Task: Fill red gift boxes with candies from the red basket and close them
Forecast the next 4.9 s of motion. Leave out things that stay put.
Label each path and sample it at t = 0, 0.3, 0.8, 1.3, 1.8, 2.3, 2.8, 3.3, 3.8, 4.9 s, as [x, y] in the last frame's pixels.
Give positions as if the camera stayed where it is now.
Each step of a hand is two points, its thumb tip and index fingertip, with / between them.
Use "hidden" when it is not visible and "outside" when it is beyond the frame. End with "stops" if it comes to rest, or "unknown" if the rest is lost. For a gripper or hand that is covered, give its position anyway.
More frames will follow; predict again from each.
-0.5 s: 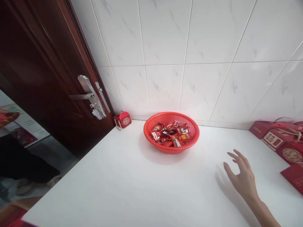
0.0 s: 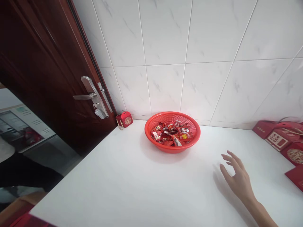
red gift box with white characters: hidden hidden [165, 176] [181, 177] [182, 175] [179, 175] [180, 183] [178, 177] stops
right hand: [221, 162]/[220, 156] [219, 164]/[218, 157] [206, 167]/[204, 160] [188, 177]/[182, 161] [191, 176]/[189, 162] [196, 168]/[194, 163] [194, 196]/[189, 163] [189, 187]/[190, 156] [199, 178]/[198, 156] [195, 165]/[193, 158]

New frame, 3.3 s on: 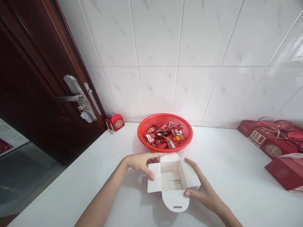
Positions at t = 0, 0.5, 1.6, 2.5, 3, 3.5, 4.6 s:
left hand: [154, 186]/[168, 155] [155, 157]/[160, 145] [165, 151]/[164, 148] [167, 150]/[167, 147] [165, 151]/[167, 148] unknown
right hand: [184, 190]/[184, 158] [193, 179]/[191, 157] [189, 167]/[187, 159] [187, 168]/[186, 161] [186, 170]/[185, 163] [185, 170]/[184, 165] [185, 169]/[184, 166]

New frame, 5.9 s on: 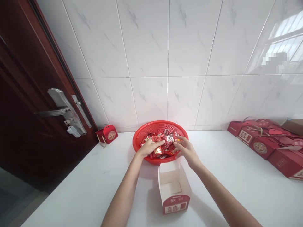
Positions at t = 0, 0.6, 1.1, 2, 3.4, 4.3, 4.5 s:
orange-red wrapped candy: hidden hidden hidden hidden [160, 139] [156, 174] [156, 175]
handful of red wrapped candies: hidden [164, 143] [166, 141] [166, 139] [175, 137] [173, 173] [171, 188]
left hand: [167, 140]/[167, 138] [158, 131]/[157, 141] [153, 128]/[159, 134] [156, 130]/[157, 127] [162, 137]/[163, 138] [162, 166]/[158, 174] [162, 167]/[157, 176]
right hand: [174, 141]/[175, 137] [165, 136]/[167, 138] [167, 133]/[168, 134] [170, 131]/[170, 132] [178, 128]/[178, 129] [171, 164]/[171, 169] [170, 168]/[169, 176]

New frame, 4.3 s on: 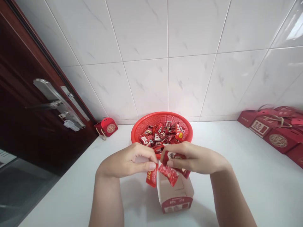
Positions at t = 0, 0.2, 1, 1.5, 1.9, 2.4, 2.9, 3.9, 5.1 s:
red gift box with white characters: [175, 190] [175, 190] [175, 190] [176, 188] [174, 189] [175, 192] [178, 199] [179, 209] [182, 204]
handful of red wrapped candies: [174, 168] [172, 183] [173, 187] [173, 187] [173, 187] [173, 187] [173, 187] [173, 187] hidden
left hand: [158, 167]/[154, 175] [158, 168]/[154, 177] [165, 160]/[166, 159] [165, 169]/[164, 169] [161, 178]/[164, 168] [162, 183]/[166, 172] [177, 187]/[174, 167] [158, 189]/[166, 169] [181, 220]/[178, 178]
right hand: [169, 164]/[170, 169] [168, 168]/[168, 177] [175, 158]/[170, 160] [180, 163]/[178, 157] [182, 165]/[176, 156] [189, 166]/[181, 165] [182, 168]/[180, 172] [180, 180]/[178, 177] [181, 177]/[182, 172]

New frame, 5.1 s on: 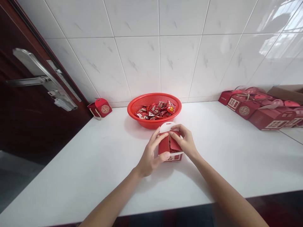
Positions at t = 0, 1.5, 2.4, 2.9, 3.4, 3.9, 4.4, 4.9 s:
left hand: [170, 151]/[168, 133] [164, 141]/[164, 137] [163, 141]/[165, 140] [161, 140]/[160, 139] [164, 143]/[163, 134] stops
right hand: [170, 132]/[171, 130] [174, 133]/[171, 137] [172, 136]/[169, 135] [172, 138]/[170, 134] [173, 137]/[172, 131] [173, 137]/[167, 131] stops

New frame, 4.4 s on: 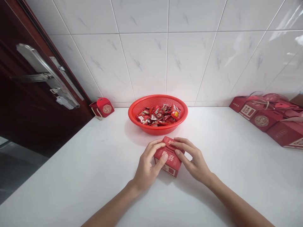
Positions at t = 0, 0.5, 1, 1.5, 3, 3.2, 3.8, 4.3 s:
red gift box with white characters: [169, 156] [169, 156] [169, 157] [169, 157] [167, 155] [167, 155] [183, 147] [196, 136]
left hand: [165, 154]/[167, 145] [166, 155]/[167, 146] [166, 154]/[167, 146] [166, 154]/[167, 147] [166, 153]/[166, 148] [166, 151]/[167, 146] [160, 148]/[164, 143] [159, 147]/[163, 143]
right hand: [176, 150]/[169, 143] [178, 149]/[169, 144] [177, 150]/[169, 144] [178, 150]/[169, 144] [167, 167]/[167, 146] [167, 164]/[167, 144] [187, 149]/[180, 133] [193, 137]/[190, 129]

